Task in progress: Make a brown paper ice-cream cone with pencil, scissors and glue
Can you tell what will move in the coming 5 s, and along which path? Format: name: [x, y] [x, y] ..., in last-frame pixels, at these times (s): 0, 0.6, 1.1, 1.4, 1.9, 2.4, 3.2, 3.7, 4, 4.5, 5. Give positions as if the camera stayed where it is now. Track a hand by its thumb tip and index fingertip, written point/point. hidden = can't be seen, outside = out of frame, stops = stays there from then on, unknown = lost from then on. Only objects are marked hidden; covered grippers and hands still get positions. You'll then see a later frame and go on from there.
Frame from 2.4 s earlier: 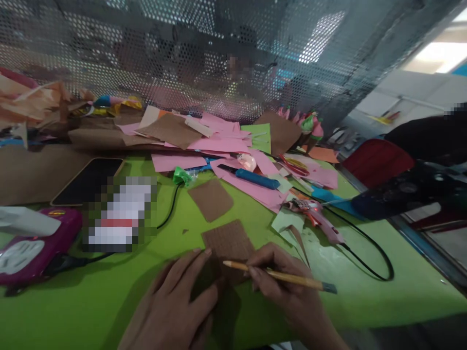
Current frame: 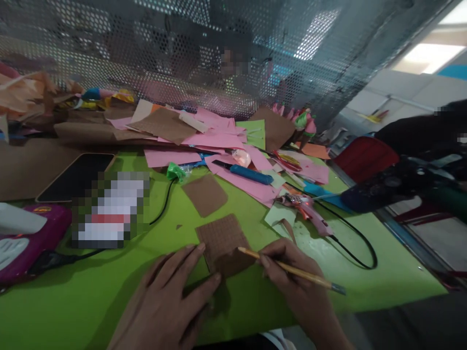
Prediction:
yellow wooden pencil: [291, 269] [305, 274] [284, 289] [283, 291] [272, 285] [301, 272] [273, 289] [298, 279] [305, 276] [314, 263] [250, 214]
brown paper square with pencil grid: [225, 246] [223, 247] [224, 243] [225, 245] [223, 244] [225, 246] [224, 246] [223, 245] [224, 245] [227, 258] [229, 255]
left hand: [196, 295]/[219, 276] [195, 298]/[220, 277] [196, 305]/[225, 278] [195, 305]/[222, 278] [196, 300]/[219, 280] [191, 296]/[222, 278] [200, 306]/[218, 287] [192, 302]/[223, 284] [190, 300]/[223, 283] [199, 286]/[213, 273] [218, 253]/[214, 228]
right hand: [261, 254]/[263, 264] [271, 256]/[270, 264] [257, 274]/[258, 281] [253, 277]/[255, 286] [243, 273]/[243, 282] [273, 255]/[272, 264] [244, 280]/[244, 289] [272, 262]/[272, 273] [279, 257]/[278, 267] [292, 248]/[284, 243] [281, 220]/[258, 204]

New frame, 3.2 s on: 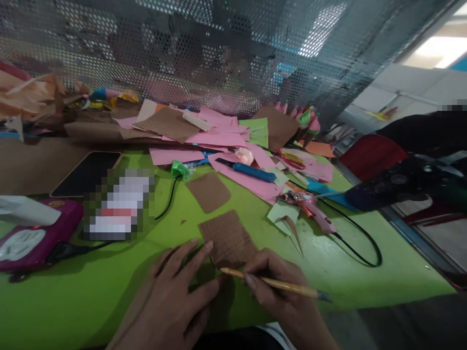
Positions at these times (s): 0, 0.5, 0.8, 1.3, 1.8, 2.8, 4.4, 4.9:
yellow wooden pencil: [275, 283] [301, 273] [310, 271] [323, 261] [257, 213] stops
brown paper square with pencil grid: [228, 241] [226, 240] [227, 240] [231, 253] [232, 250] [245, 176] [240, 157] [245, 176]
left hand: [204, 298]/[222, 280] [196, 294]/[226, 277] [195, 292]/[226, 277] [203, 278]/[216, 266] [222, 247]/[217, 224] [237, 175]/[234, 172] [227, 168]/[225, 163] [231, 181]/[239, 172]
right hand: [247, 273]/[247, 282] [274, 256]/[275, 268] [282, 252]/[281, 262] [294, 243]/[286, 238] [283, 217]/[261, 200] [313, 277]/[297, 253] unknown

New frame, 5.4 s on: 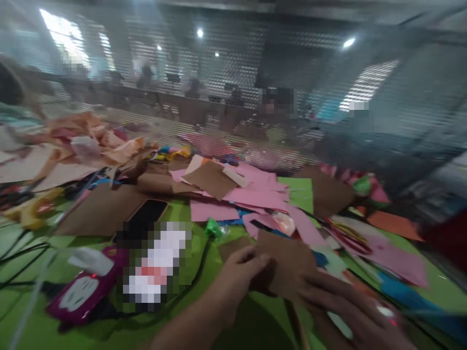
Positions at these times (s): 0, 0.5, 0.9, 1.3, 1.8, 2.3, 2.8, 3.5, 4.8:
brown paper square with pencil grid: [285, 264] [289, 283] [291, 277] [305, 286] [308, 290] [303, 290] [308, 293] [307, 291] [312, 292]
left hand: [275, 252]/[274, 252] [284, 271]/[282, 264] [297, 284]/[292, 272] [294, 288]/[290, 274] [284, 294]/[296, 276] [273, 293]/[288, 268] [296, 304]/[300, 296] [286, 296]/[290, 294] [289, 289]/[281, 307]
right hand: [314, 304]/[301, 296] [311, 307]/[296, 298] [301, 296]/[302, 301] [316, 289]/[328, 309] [314, 297]/[330, 317] [317, 292]/[311, 305] [315, 291]/[314, 296] [317, 296]/[319, 285] [324, 282]/[316, 283]

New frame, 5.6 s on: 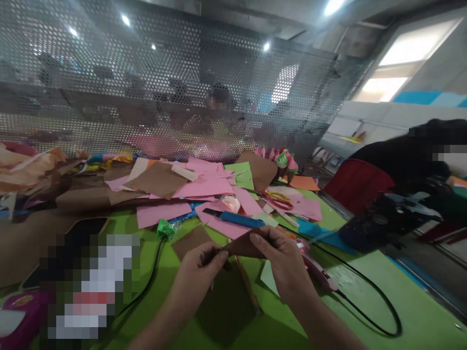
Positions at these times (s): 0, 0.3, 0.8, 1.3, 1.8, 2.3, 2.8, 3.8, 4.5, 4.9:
brown paper square with pencil grid: [244, 246] [245, 244] [245, 246] [238, 246] [242, 245] [230, 236] [247, 269] [252, 247] [247, 253] [243, 278]
left hand: [228, 251]/[228, 261] [226, 249]/[228, 251] [226, 251]/[226, 261] [223, 252]/[219, 268] [226, 255]/[220, 275] [220, 245]/[212, 266] [236, 262]/[231, 269] [223, 251]/[218, 268] [227, 252]/[218, 269] [235, 264]/[227, 279]
right hand: [249, 234]/[251, 238] [251, 231]/[254, 237] [252, 234]/[254, 239] [252, 236]/[248, 235] [236, 254]/[236, 237] [261, 232]/[259, 224] [256, 256]/[246, 244] [259, 227]/[259, 233] [251, 233]/[253, 242] [237, 250]/[245, 259]

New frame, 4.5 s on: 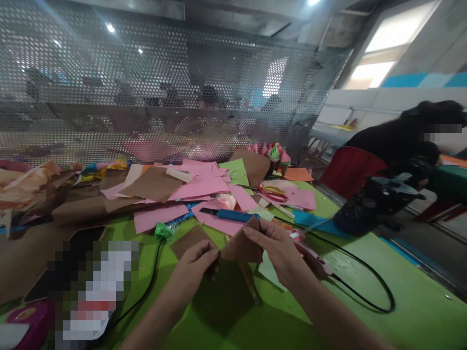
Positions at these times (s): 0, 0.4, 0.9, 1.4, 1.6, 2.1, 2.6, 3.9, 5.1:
brown paper square with pencil grid: [242, 246] [238, 271] [223, 241] [243, 276] [240, 263] [218, 233] [211, 227] [205, 225] [208, 231]
red and yellow scissors: [274, 193] [274, 193] [274, 193] [274, 193] [274, 193] [279, 187] [284, 182] [279, 265] [281, 258]
left hand: [222, 247]/[215, 264] [230, 258]/[224, 273] [218, 239]/[211, 257] [234, 259]/[234, 255] [229, 257]/[221, 265] [213, 236]/[210, 236] [212, 236]/[210, 232] [209, 234]/[204, 233] [211, 237]/[209, 235]
right hand: [243, 227]/[247, 236] [232, 244]/[240, 252] [229, 251]/[232, 248] [245, 258]/[238, 260] [249, 225]/[237, 209] unknown

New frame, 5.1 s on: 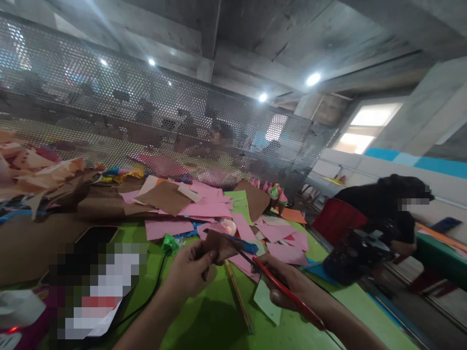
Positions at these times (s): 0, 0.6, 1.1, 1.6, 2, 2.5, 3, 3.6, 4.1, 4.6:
brown paper square with pencil grid: [220, 247] [225, 253] [231, 261] [230, 262] [222, 251] [209, 242] [214, 246] [218, 254] [201, 246] [201, 245]
red and yellow scissors: [277, 283] [275, 287] [275, 289] [274, 289] [266, 275] [226, 232] [231, 230] [231, 230] [226, 235] [222, 236]
left hand: [224, 252]/[219, 251] [226, 254]/[222, 258] [230, 262]/[227, 267] [229, 263]/[228, 268] [224, 250]/[221, 256] [201, 234]/[206, 239] [217, 249]/[215, 237] [222, 252]/[216, 242] [207, 241]/[201, 242] [206, 240]/[200, 241]
right hand: [262, 291]/[256, 272] [258, 297]/[251, 273] [261, 298]/[250, 272] [254, 299]/[256, 282] [252, 269]/[249, 257] [226, 241]/[214, 227] [229, 232]/[221, 233] [222, 246]/[222, 252] [230, 238]/[226, 238] [228, 241]/[222, 228]

